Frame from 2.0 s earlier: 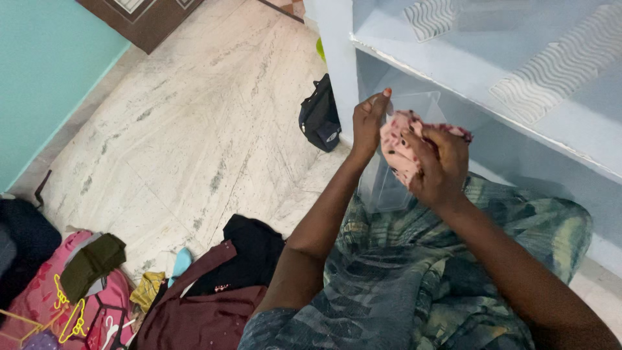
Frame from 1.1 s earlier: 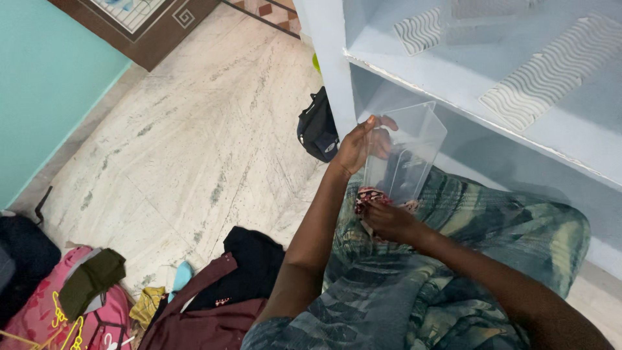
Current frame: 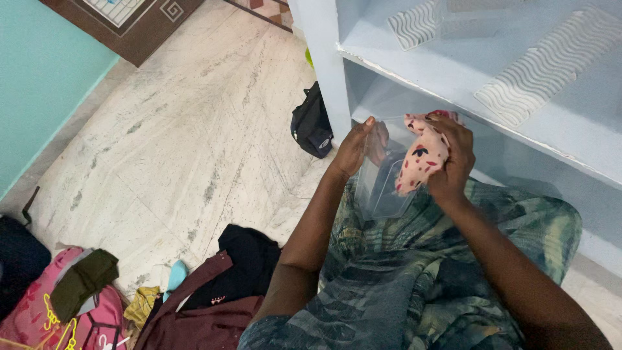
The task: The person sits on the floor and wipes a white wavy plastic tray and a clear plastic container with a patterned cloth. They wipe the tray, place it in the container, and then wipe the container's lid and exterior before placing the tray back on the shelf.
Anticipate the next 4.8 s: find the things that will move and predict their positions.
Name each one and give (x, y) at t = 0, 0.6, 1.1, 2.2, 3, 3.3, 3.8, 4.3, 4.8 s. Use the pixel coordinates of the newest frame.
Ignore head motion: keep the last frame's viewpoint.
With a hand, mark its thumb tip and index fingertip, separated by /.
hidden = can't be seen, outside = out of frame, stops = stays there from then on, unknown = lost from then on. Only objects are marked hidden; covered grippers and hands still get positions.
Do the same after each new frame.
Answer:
clear plastic container: (397, 163) (384, 156) (380, 161) (371, 178) (365, 181) (370, 181) (375, 182) (373, 181) (386, 184)
pink patterned cloth: (424, 153) (414, 192) (448, 177) (405, 176) (366, 207) (365, 188) (363, 181) (367, 177) (359, 161)
left hand: (368, 117)/(382, 141) (342, 109)/(360, 124) (341, 112)/(352, 110) (332, 149)/(355, 112) (319, 165)/(355, 127) (329, 169)/(365, 127) (337, 169)/(368, 131) (338, 164)/(371, 124) (345, 164)/(382, 126)
right hand: (429, 147)/(433, 118) (403, 202)/(405, 191) (450, 181)/(452, 180) (406, 168)/(419, 143) (375, 209)/(370, 190) (376, 191)/(373, 169) (375, 181)/(376, 156) (377, 189)/(380, 163) (361, 173)/(362, 155)

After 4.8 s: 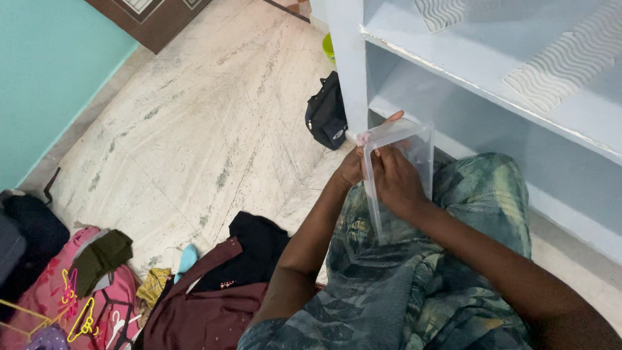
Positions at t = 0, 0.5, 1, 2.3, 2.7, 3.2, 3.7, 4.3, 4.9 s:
clear plastic container: (398, 175) (396, 174) (394, 176) (402, 170) (408, 172) (384, 158) (418, 168) (425, 173) (410, 162)
pink patterned cloth: (371, 151) (381, 200) (388, 229) (393, 190) (399, 170) (374, 199) (400, 189) (399, 215) (396, 229)
left hand: (357, 153)/(396, 116) (353, 140)/(392, 115) (352, 145)/(394, 116) (367, 167)/(403, 160) (376, 179)/(399, 158) (349, 150)/(388, 122) (375, 171)/(413, 146) (389, 162)/(430, 145) (369, 149)/(421, 128)
right hand: (373, 163)/(375, 145) (390, 210)/(377, 188) (395, 230)/(384, 222) (399, 198)/(396, 180) (409, 175)/(415, 147) (383, 208)/(377, 187) (409, 199)/(407, 165) (401, 208)/(394, 182) (397, 229)/(397, 221)

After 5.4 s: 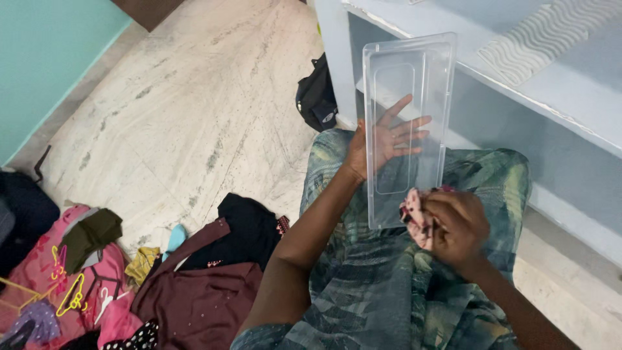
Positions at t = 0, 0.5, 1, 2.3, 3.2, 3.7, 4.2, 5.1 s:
clear plastic container: (406, 131) (444, 154) (445, 155) (419, 163) (438, 165) (411, 168) (482, 205) (458, 202)
pink patterned cloth: (420, 216) (539, 120) (489, 155) (506, 131) (504, 154) (459, 167) (436, 153) (530, 192)
left hand: (358, 117)/(408, 95) (408, 142)/(447, 121) (411, 163)/(431, 131) (389, 153)/(408, 141) (407, 184)/(417, 154) (383, 154)/(395, 101) (426, 178)/(426, 135) (413, 193)/(417, 162)
right hand: (422, 212)/(427, 203) (550, 136)/(555, 109) (442, 179)/(437, 166) (523, 150)/(524, 124) (470, 165)/(473, 145) (459, 182)/(464, 169) (426, 174)/(441, 146) (526, 196)/(542, 188)

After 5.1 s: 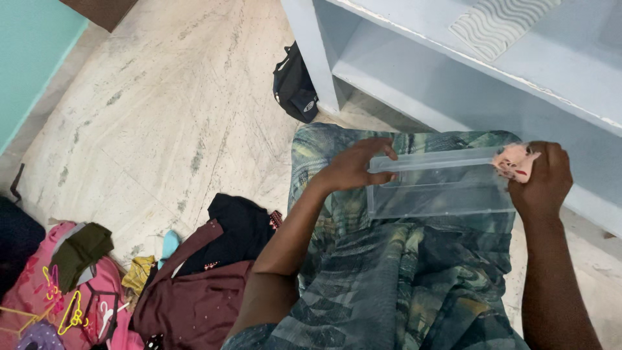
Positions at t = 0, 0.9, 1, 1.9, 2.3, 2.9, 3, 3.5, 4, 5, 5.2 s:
clear plastic container: (442, 183) (412, 160) (414, 160) (387, 121) (404, 128) (409, 134) (432, 145) (443, 155) (424, 149) (428, 156) (423, 149)
pink patterned cloth: (515, 162) (473, 129) (478, 130) (417, 146) (400, 133) (409, 136) (415, 144) (415, 165) (395, 203) (472, 133) (449, 152)
left hand: (393, 181)/(395, 148) (404, 174)/(401, 114) (403, 173)/(399, 114) (372, 136)/(336, 100) (391, 155)/(356, 109) (392, 154)/(377, 107) (403, 159)/(389, 114) (411, 165)/(399, 119) (394, 156)/(385, 116) (421, 174)/(392, 126) (409, 166)/(377, 122)
right hand: (512, 167)/(526, 158) (466, 130)/(481, 100) (459, 127)/(489, 96) (423, 148)/(450, 123) (383, 153)/(394, 115) (390, 156)/(413, 116) (401, 153)/(430, 99) (403, 151)/(413, 110) (402, 200)/(390, 181) (496, 118)/(505, 100) (462, 142)/(466, 133)

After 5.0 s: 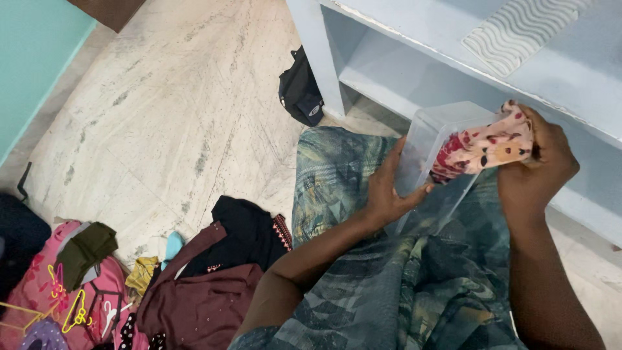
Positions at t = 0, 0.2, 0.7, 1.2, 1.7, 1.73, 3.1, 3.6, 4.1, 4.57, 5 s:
clear plastic container: (437, 167) (431, 159) (389, 130) (434, 181) (434, 144) (433, 141) (464, 150) (483, 166) (455, 190) (535, 126) outside
pink patterned cloth: (483, 146) (459, 163) (414, 195) (542, 179) (559, 145) (554, 147) (497, 142) (406, 179) (423, 204) (554, 197) outside
left hand: (430, 186)/(401, 136) (418, 177)/(386, 132) (368, 144)/(337, 109) (334, 189)/(361, 145) (358, 144)/(362, 127) (357, 144)/(362, 126) (368, 151)/(380, 131) (377, 165)/(387, 137) (372, 174)/(387, 141) (399, 120)/(395, 85) (471, 109)/(489, 76)
right hand: (509, 131)/(518, 113) (473, 153)/(476, 144) (430, 196)/(435, 182) (539, 170)/(550, 155) (547, 154)/(604, 123) (537, 155)/(592, 123) (516, 163)/(519, 114) (380, 210)/(381, 168) (433, 225)/(414, 190) (525, 191)/(543, 178) (605, 195)/(618, 198)

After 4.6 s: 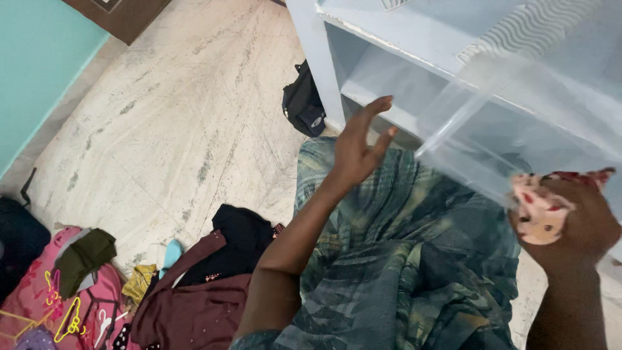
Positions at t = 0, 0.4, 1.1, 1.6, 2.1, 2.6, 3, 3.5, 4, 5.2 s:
clear plastic container: (520, 136) (614, 141) (531, 54) (507, 77) stops
pink patterned cloth: (542, 206) outside (562, 35) (434, 155) (450, 152) (403, 183) (412, 146) (370, 198) (365, 198) (383, 176)
white wavy plastic tray: (525, 31) (525, 31) (379, 119) (396, 180) (414, 187) (418, 180) (399, 190) (397, 172) (378, 159) (357, 133)
left hand: (395, 131)/(391, 98) (463, 122)/(480, 92) (318, 142)/(323, 135) (355, 147)/(365, 151) (388, 153)/(407, 146) (384, 158)/(426, 148) (379, 158)/(421, 152) (347, 142)/(412, 124) (328, 129)/(390, 102) (342, 129)/(395, 107)
right hand: (515, 201)/(532, 188) (592, 207)/(606, 210) (542, 59)/(575, 40) (408, 159)/(436, 142) (433, 144)/(442, 141) (392, 174)/(411, 144) (409, 149)/(419, 117) (375, 195)/(366, 171) (373, 195)/(362, 172) (384, 190)/(376, 166)

